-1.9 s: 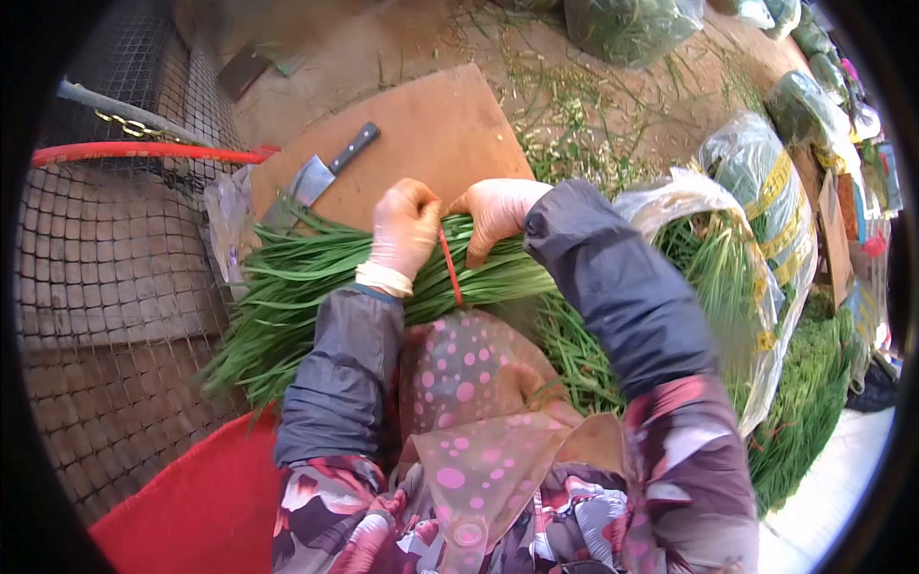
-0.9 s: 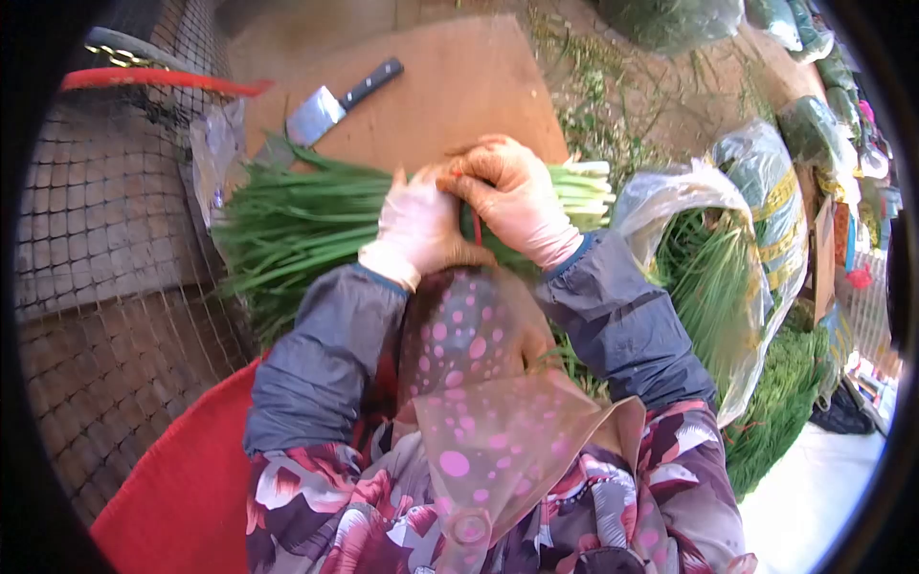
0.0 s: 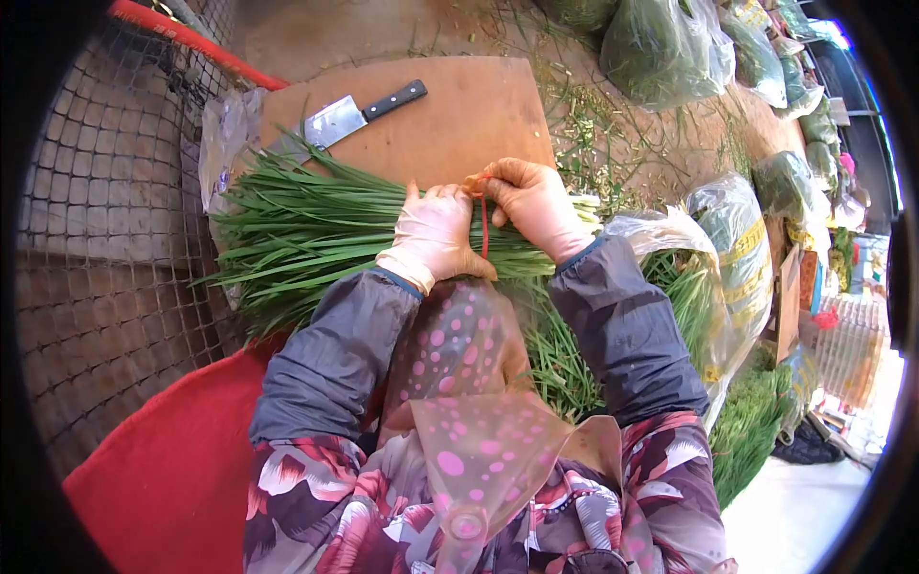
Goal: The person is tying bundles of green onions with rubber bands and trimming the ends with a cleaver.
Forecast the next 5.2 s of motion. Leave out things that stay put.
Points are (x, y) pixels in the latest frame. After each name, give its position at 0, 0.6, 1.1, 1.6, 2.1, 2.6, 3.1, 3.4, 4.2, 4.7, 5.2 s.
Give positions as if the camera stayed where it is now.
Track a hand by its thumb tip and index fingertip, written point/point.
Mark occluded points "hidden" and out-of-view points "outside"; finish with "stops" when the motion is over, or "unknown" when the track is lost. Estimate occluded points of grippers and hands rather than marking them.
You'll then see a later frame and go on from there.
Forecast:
bundle of green onions: (395, 230) (393, 230) (392, 228) (394, 232) (394, 231) (397, 220) (409, 221) (411, 221) (404, 236) (403, 246) (447, 235)
red tie band: (485, 227) (484, 226) (485, 234) (481, 213) (488, 235) (487, 248) (493, 251) (498, 255) (494, 244) (491, 244) (519, 276)
left hand: (486, 280)/(463, 192) (485, 269)/(466, 184) (478, 272)/(468, 187) (477, 262)/(458, 210) (482, 271)/(468, 177) (478, 197)/(486, 193) (479, 221)/(481, 213) (486, 219)/(485, 211) (420, 300)/(419, 277) (552, 332)/(553, 325) (497, 290)/(485, 265)
right hand: (478, 185)/(473, 185) (497, 209)/(490, 179) (481, 166)/(468, 170) (501, 240)/(476, 243) (494, 241)/(479, 198) (494, 171)/(482, 179) (488, 186)/(482, 198) (493, 192)/(486, 198) (498, 206)/(497, 205) (514, 279)/(488, 173) (528, 332)/(530, 265)

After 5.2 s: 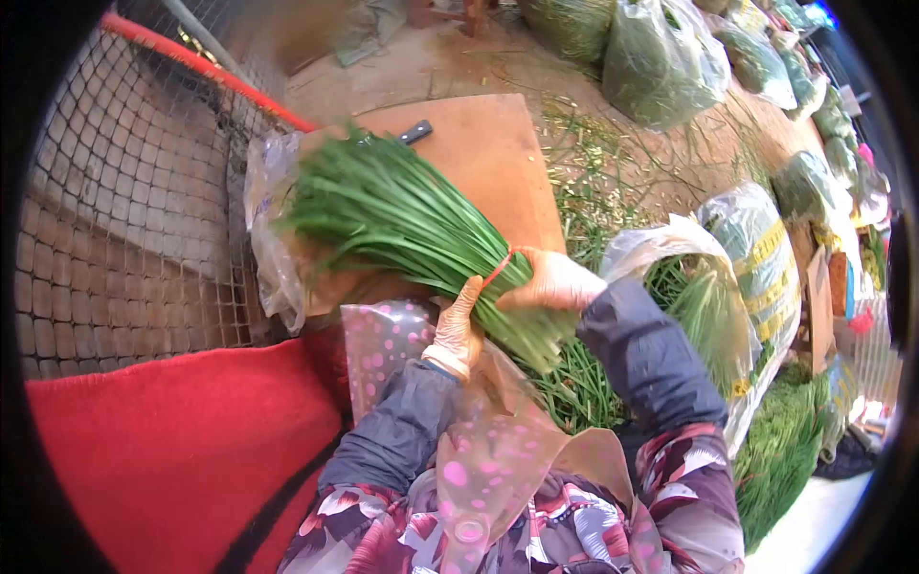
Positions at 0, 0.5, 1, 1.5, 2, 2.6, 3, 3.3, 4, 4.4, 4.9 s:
bundle of green onions: (431, 237) (540, 111) (510, 202) (495, 207) (487, 214) (493, 202) (496, 203) (495, 202) (493, 206) (483, 214) (487, 204)
red tie band: (497, 270) (510, 210) (458, 225) (457, 244) (458, 244) (460, 241) (460, 241) (460, 243) (459, 247) (458, 238) (462, 240)
left hand: (477, 283)/(472, 266) (509, 194)/(512, 101) (456, 247)/(466, 150) (455, 265)/(465, 179) (446, 224)/(446, 178) (450, 240)/(449, 180) (448, 233)/(448, 179) (450, 238)/(448, 179) (449, 242)/(453, 176) (445, 217)/(455, 179) (452, 250)/(455, 179)
right hand: (499, 312)/(509, 261) (456, 227)/(466, 188) (521, 267)/(503, 275) (476, 271)/(460, 272) (464, 272)/(454, 279) (492, 245)/(484, 268) (482, 249)/(464, 263) (477, 255)/(464, 266) (462, 277)/(458, 281) (454, 277)/(447, 281) (481, 292)/(469, 293)

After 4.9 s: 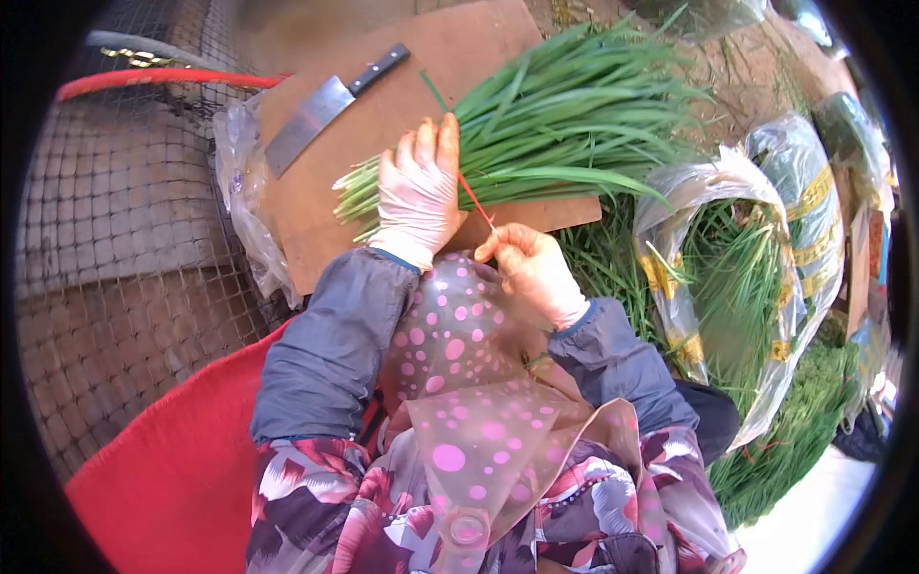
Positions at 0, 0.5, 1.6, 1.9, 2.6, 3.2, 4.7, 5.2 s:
bundle of green onions: (505, 136) (529, 129) (529, 129) (529, 129) (529, 129) (496, 122) (494, 168) (500, 157)
red tie band: (471, 195) (481, 173) (481, 173) (481, 173) (481, 173) (490, 138) (451, 204) (445, 198)
red tie band: hidden hidden hidden hidden (665, 320) (544, 315) (505, 252) (464, 210)
left hand: (461, 206)/(454, 119) (390, 396)/(393, 391) (374, 331)/(369, 323) (323, 347)/(320, 332) (503, 276)/(470, 93) (456, 154)/(459, 108) (431, 154)/(431, 154) (425, 156)/(426, 150)
right hand: (498, 262)/(483, 263) (582, 346)/(575, 334) (586, 368)/(581, 357) (652, 342)/(647, 325) (663, 371)/(626, 348) (511, 251)/(491, 246) (520, 252)/(517, 258) (471, 237)/(475, 198)

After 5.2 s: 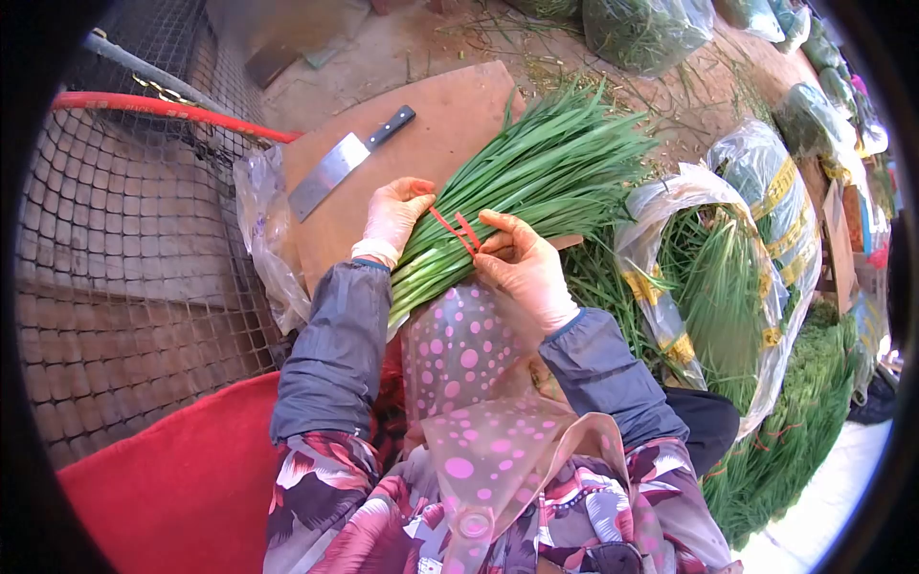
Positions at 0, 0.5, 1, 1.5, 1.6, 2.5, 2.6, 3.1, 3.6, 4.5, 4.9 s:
bundle of green onions: (491, 198) (502, 198) (499, 203) (503, 176) (507, 183) (493, 189) (493, 191) (481, 190) (468, 189) (488, 178) (498, 180)
red tie band: (451, 230) (451, 226) (457, 229) (464, 205) (469, 209) (453, 224) (450, 222) (440, 226) (420, 229) (429, 212) (434, 213)
red tie band: (470, 234) (467, 234) (437, 214) (476, 219) (485, 238) (494, 251) (507, 241) (511, 266) (514, 261) (423, 191) (425, 193)
left hand: (432, 195)/(433, 190) (429, 201)/(430, 189) (416, 213)/(405, 201) (428, 213)/(438, 190) (423, 220)/(430, 207) (411, 205)/(412, 205) (402, 208)/(403, 211) (417, 186)/(407, 198) (415, 184)/(413, 184) (424, 187)/(423, 189) (426, 192)/(426, 193)
right hand: (477, 255)/(477, 224) (474, 247)/(475, 239) (478, 276)/(489, 255) (478, 248)/(485, 231) (475, 255)/(481, 246) (508, 274)/(516, 228) (542, 269)/(551, 217) (530, 281)/(520, 302) (551, 258)/(540, 256) (428, 202)/(440, 200) (427, 197)/(442, 197)

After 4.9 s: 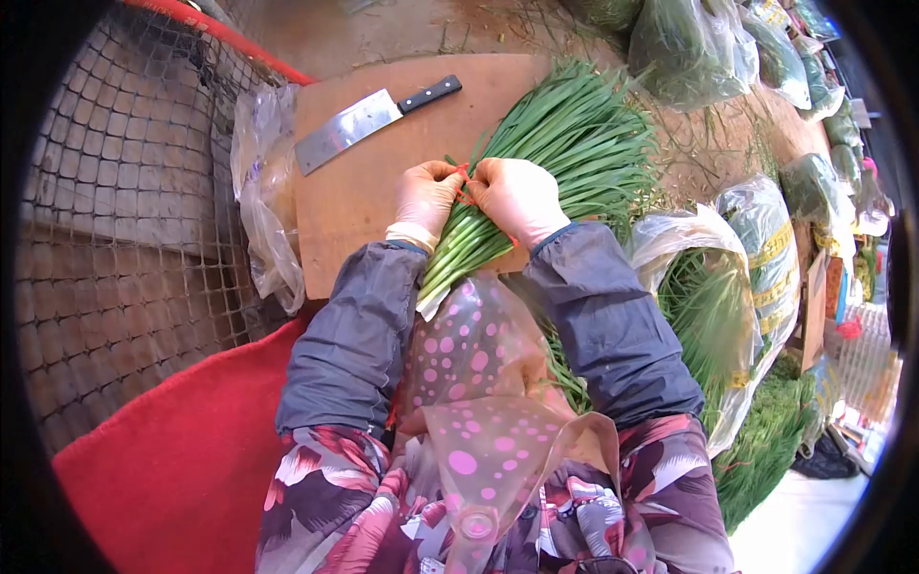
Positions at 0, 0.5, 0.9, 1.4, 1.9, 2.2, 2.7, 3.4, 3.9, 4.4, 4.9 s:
bundle of green onions: (520, 175) (515, 175) (522, 182) (527, 179) (554, 178) (544, 169) (530, 178) (527, 182) (523, 171) (545, 173) (530, 169)
red tie band: (465, 198) (460, 195) (497, 206) (485, 203) (504, 207) (494, 206) (499, 212) (492, 213) (499, 203) (507, 192) (484, 202)
red tie band: (464, 175) (461, 182) (488, 212) (480, 211) (507, 220) (493, 214) (496, 223) (493, 223) (487, 193) (527, 201) (477, 198)
left hand: (463, 174)/(461, 174) (456, 176)/(461, 177) (460, 172)/(457, 170) (551, 290)/(552, 284) (493, 263)/(481, 170) (479, 254)/(478, 176) (487, 243)/(480, 186) (485, 252)/(469, 225) (508, 247)/(475, 184) (506, 224)/(482, 195) (458, 190)/(456, 177)
right hand: (471, 182)/(484, 185) (470, 182)/(479, 184) (509, 212)/(508, 151) (504, 189)/(489, 147) (538, 223)/(524, 247) (501, 224)/(495, 244) (513, 251)/(500, 256) (517, 231)/(514, 244) (504, 183)/(496, 195) (555, 165)/(550, 181) (497, 232)/(505, 221)

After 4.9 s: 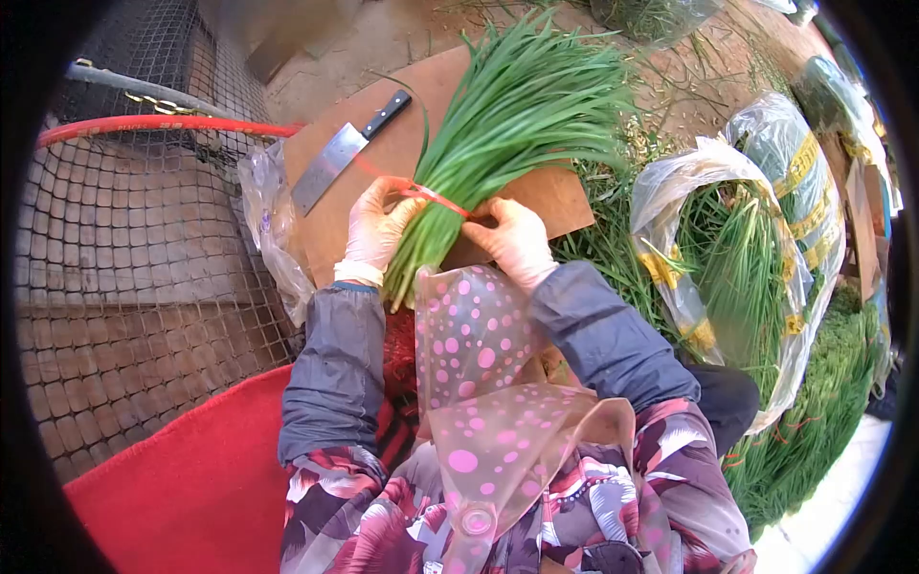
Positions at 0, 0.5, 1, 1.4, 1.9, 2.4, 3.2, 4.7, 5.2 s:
bundle of green onions: (477, 155) (450, 138) (439, 142) (453, 150) (450, 127) (462, 76) (530, 261) (333, 272) (331, 227)
red tie band: (442, 199) (426, 192) (411, 185) (414, 199) (445, 139) (446, 40) (524, 252) hidden hidden
red tie band: (434, 198) (351, 164) (400, 214) (417, 225) (472, 203) (506, 134) (536, 335) (355, 246) hidden
left hand: (414, 196)/(410, 185) (421, 219)/(418, 212) (404, 163)/(380, 144) (444, 165)/(438, 142) (390, 103)/(406, 91) (325, 83)/(411, 35) (448, 218)/(513, 184) (364, 296)/(383, 284) (408, 201)/(370, 144)
right hand: (459, 224)/(469, 211) (422, 200)/(413, 173) (432, 226)/(435, 223) (464, 240)/(464, 234) (537, 239)/(537, 238) (668, 245)/(651, 185) (626, 484)/(622, 443) (679, 169)/(680, 169) (376, 132)/(353, 122)

